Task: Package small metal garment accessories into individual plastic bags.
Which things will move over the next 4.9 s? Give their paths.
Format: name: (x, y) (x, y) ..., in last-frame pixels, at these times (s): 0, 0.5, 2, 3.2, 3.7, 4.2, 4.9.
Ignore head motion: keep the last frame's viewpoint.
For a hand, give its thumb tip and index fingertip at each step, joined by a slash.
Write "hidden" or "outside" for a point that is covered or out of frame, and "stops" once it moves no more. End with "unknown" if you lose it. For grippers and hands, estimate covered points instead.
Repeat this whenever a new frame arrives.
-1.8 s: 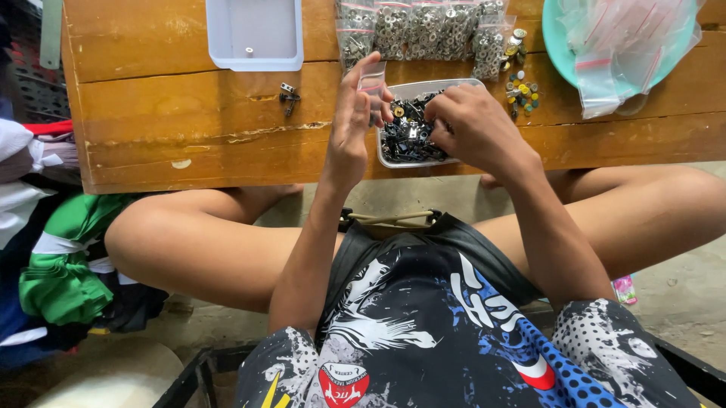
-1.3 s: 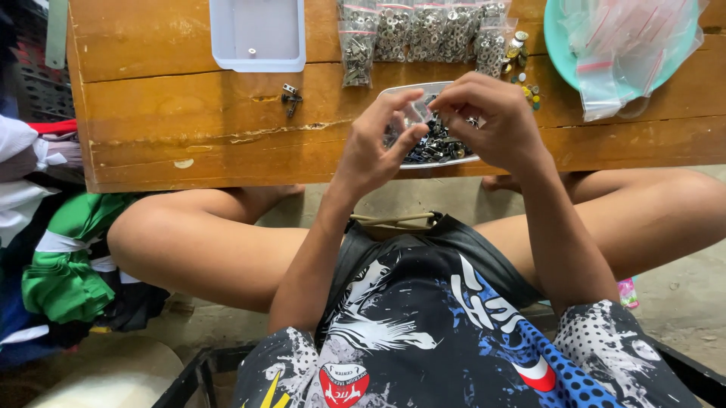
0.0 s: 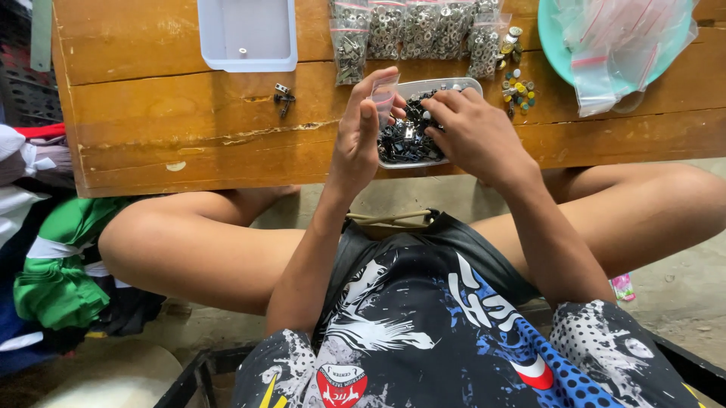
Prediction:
small clear zip bag: (385, 97) (392, 100) (410, 121) (404, 110) (408, 107) (408, 121) (415, 119)
small metal fastener: hidden hidden hidden (418, 121) (433, 99) (419, 111) hidden
left hand: (368, 107)/(394, 73) (377, 109)/(390, 68) (423, 131)/(422, 99) (404, 111)/(414, 82) (415, 125)/(407, 79) (426, 134)/(420, 89) (430, 147)/(427, 105)
right hand: (425, 131)/(425, 98) (426, 119)/(418, 114) (433, 105)/(428, 102) (427, 128)/(425, 113) (439, 97)/(442, 91) (434, 112)/(424, 105) (429, 117)/(433, 110)

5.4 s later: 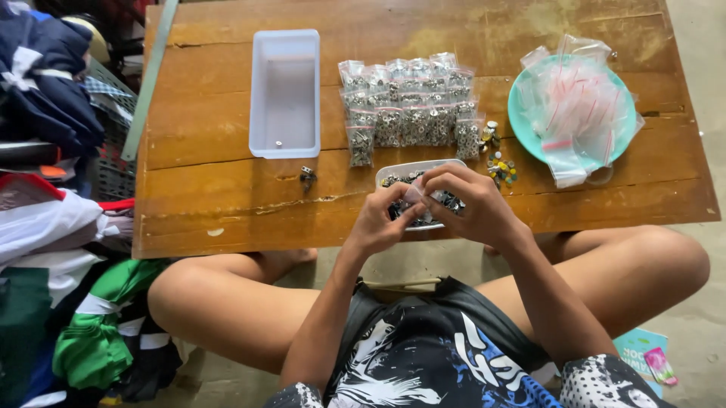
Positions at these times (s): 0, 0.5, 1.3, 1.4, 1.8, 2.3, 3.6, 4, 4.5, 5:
small clear zip bag: (411, 198) (399, 186) (399, 191) (398, 190) (401, 194) (395, 192) (397, 191) stops
left hand: (434, 210)/(427, 202) (425, 197)/(414, 178) (415, 192)/(411, 184) (416, 192)/(412, 185) (417, 193)/(414, 184) (406, 185)/(408, 184) (403, 185)/(410, 182) (406, 186)/(411, 185) (407, 188)/(411, 185) (411, 189)/(414, 185)
right hand: (423, 200)/(424, 196) (432, 184)/(420, 166) (430, 197)/(429, 183) (428, 197)/(427, 184) (416, 189)/(416, 183) (438, 220)/(423, 178) (447, 179)/(434, 176) (451, 182)/(444, 182) (446, 184)/(436, 172) (445, 174)/(433, 161)

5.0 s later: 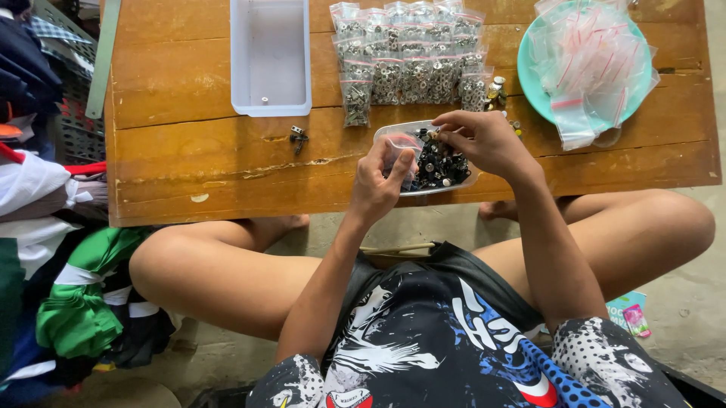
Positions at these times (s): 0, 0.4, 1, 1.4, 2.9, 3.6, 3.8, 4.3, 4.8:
right hand: (445, 138)/(434, 123) (424, 178)/(418, 170) (424, 161)/(423, 156) (418, 171)/(423, 156) (408, 190)/(420, 164) (408, 175)/(418, 155) (422, 163)/(423, 150) (420, 176)/(423, 161) (429, 169)/(421, 160)

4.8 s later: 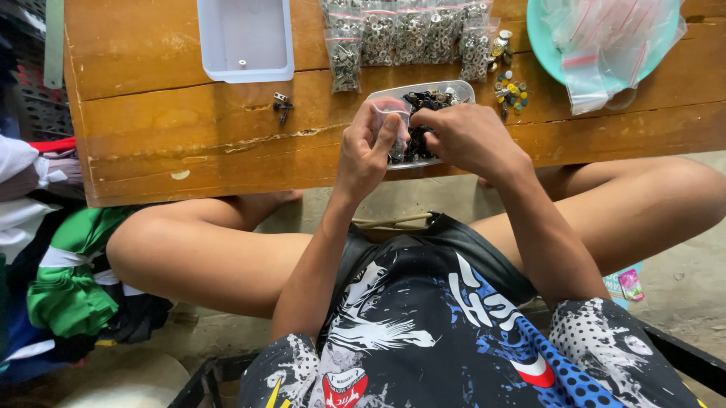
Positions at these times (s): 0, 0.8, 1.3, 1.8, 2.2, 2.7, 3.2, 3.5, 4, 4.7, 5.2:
small clear zip bag: (391, 122) (381, 120) (389, 123) (407, 130) (399, 126) (400, 127) (397, 127) stops
round gold metal button: hidden hidden hidden hidden hidden hidden hidden hidden (434, 125) (511, 48) (502, 66)
left hand: (395, 114)/(404, 113) (378, 112)/(392, 104) (392, 117)/(402, 110) (418, 133)/(420, 113) (400, 122)/(414, 112) (400, 123)/(412, 111) (398, 122)/(410, 111) (395, 120)/(409, 115) stops
right hand: (428, 135)/(419, 125) (432, 140)/(438, 135) (438, 119)/(439, 117) (439, 115)/(439, 103) (424, 133)/(424, 109) (435, 126)/(434, 114) (431, 143)/(432, 133) (424, 146)/(430, 139) (440, 123)/(435, 116) (519, 42)/(514, 32) (506, 65)/(504, 62)

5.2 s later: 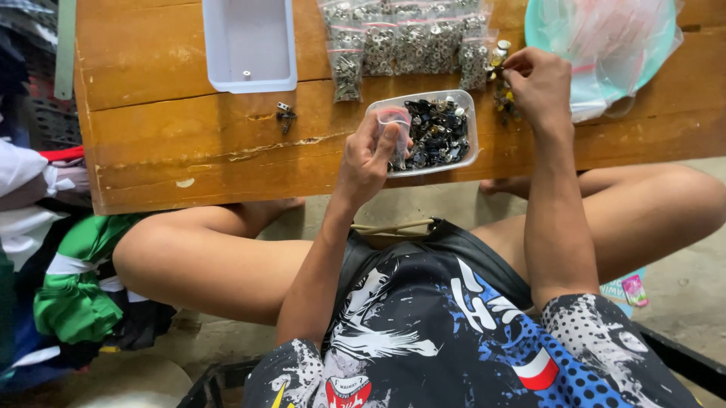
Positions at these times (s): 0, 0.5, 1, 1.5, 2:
left hand: (395, 128)/(406, 120) (396, 126)/(407, 119) (393, 119)/(406, 123) (384, 112)/(400, 112) (386, 117)/(401, 115)
right hand: (504, 69)/(502, 66) (515, 57)/(508, 51) (418, 136)/(423, 96) (423, 140)/(423, 115) (432, 131)/(412, 122)

